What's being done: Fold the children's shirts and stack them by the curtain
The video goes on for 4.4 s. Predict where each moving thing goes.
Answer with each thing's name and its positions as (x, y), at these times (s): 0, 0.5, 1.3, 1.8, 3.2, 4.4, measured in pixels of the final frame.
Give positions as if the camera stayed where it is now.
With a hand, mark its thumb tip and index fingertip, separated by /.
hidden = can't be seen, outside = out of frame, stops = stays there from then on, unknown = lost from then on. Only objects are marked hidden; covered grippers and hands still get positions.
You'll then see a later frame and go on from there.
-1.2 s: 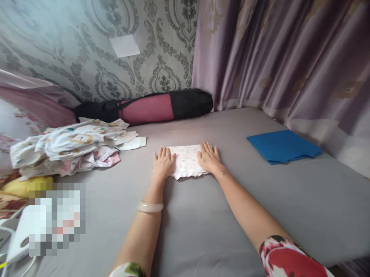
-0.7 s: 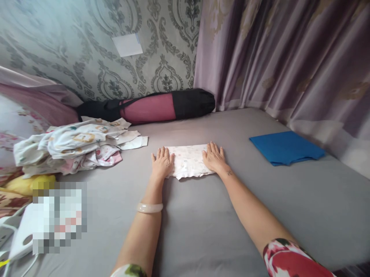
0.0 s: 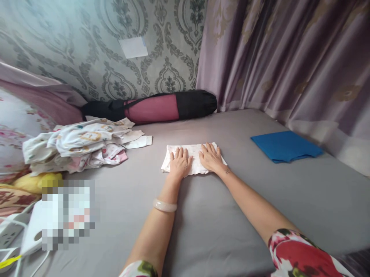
left hand: (191, 158)/(186, 150) (168, 143)/(174, 146) (152, 148)/(155, 147) (148, 150)/(150, 148) (167, 145)/(171, 145) (191, 157)/(190, 151)
right hand: (200, 153)/(202, 146) (189, 155)/(190, 146) (179, 158)/(180, 149) (175, 159)/(176, 150) (179, 154)/(179, 147) (194, 156)/(193, 148)

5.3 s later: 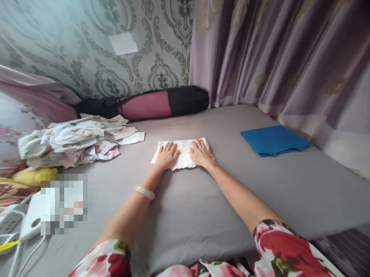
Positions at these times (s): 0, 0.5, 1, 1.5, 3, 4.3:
folded pale pink patterned shirt: (183, 154) (183, 154) (183, 154) (183, 154) (281, 131) (271, 139)
left hand: (178, 152)/(177, 145) (160, 147)/(159, 145) (161, 150)/(158, 153) (162, 149)/(159, 151) (254, 131)/(254, 134) (243, 147)/(244, 144)
right hand: (192, 149)/(193, 142) (209, 140)/(207, 141) (205, 147)/(206, 151) (204, 146)/(205, 151) (303, 123)/(304, 118) (284, 139)/(285, 134)

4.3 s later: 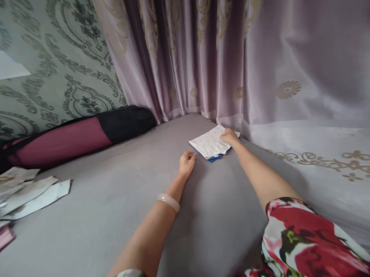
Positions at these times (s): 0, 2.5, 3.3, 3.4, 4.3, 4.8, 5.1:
folded pale pink patterned shirt: (212, 142) (187, 164) stops
white lion-print long-sleeved shirt: hidden outside outside outside outside (21, 220) (45, 213)
left hand: (194, 157)/(195, 153) outside outside outside (82, 191)/(83, 191) (89, 205)/(94, 196) (77, 214)/(81, 208)
right hand: (222, 138)/(223, 133) (179, 170)/(177, 163) (178, 169)/(178, 163) (178, 168)/(177, 163) (113, 186)/(111, 178) (113, 184)/(114, 183) (114, 180)/(115, 178)

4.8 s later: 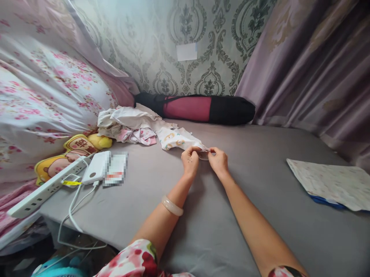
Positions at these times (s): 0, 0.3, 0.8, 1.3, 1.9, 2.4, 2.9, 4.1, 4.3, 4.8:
white lion-print long-sleeved shirt: (180, 140) (186, 143) (196, 144) (213, 148) (218, 156) (210, 138) (216, 147) (234, 138) (219, 161) (225, 143)
left hand: (196, 154)/(201, 151) (185, 154)/(189, 152) (198, 154)/(195, 141) (197, 149)/(199, 148) (191, 142)/(192, 142) (179, 110)/(179, 110) (180, 103)/(178, 105) (192, 106)/(186, 101) unknown
right hand: (208, 151)/(206, 151) (211, 149)/(211, 148) (216, 141)/(218, 144) (233, 139)/(236, 145) (237, 147)/(237, 150) (256, 122)/(254, 121) (278, 110)/(271, 113) (281, 121)/(278, 122) (278, 118)/(282, 120) (280, 128)/(278, 126)

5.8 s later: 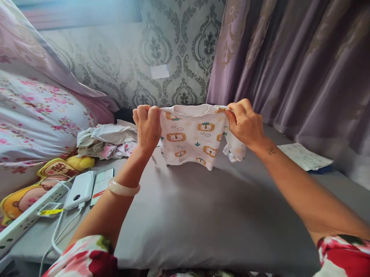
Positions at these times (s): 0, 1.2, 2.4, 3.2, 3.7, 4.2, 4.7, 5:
white lion-print long-sleeved shirt: (193, 138) (198, 188) (197, 174) (197, 170) stops
left hand: (159, 112)/(160, 112) (181, 151)/(179, 151) (175, 148)/(169, 148) (150, 164)/(145, 167) (150, 160)/(146, 162) (144, 145)/(145, 147) (164, 157)/(160, 163) (170, 159)/(166, 163)
right hand: (226, 112)/(227, 110) (213, 151)/(213, 152) (214, 146)/(215, 150) (236, 161)/(236, 161) (240, 144)/(237, 144) (240, 145)/(238, 145) (227, 157)/(226, 160) (219, 162)/(224, 168)

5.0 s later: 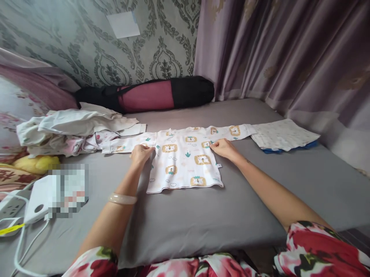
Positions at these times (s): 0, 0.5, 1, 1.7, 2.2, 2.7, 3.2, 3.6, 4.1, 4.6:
left hand: (155, 148)/(151, 153) (153, 147)/(152, 147) (154, 155)/(150, 155) (153, 180)/(145, 179) (180, 156)/(182, 155) (178, 138)/(175, 133) (178, 136)/(171, 130) (180, 139)/(176, 133) (180, 138)/(178, 131) (202, 138)/(206, 134)
right hand: (210, 146)/(215, 152) (209, 148)/(211, 151) (213, 152)/(215, 154) (219, 177)/(214, 173) (191, 157)/(190, 152) (187, 139)/(192, 131) (185, 139)/(190, 131) (192, 140)/(196, 132) (199, 138)/(203, 133) (217, 132)/(213, 130)

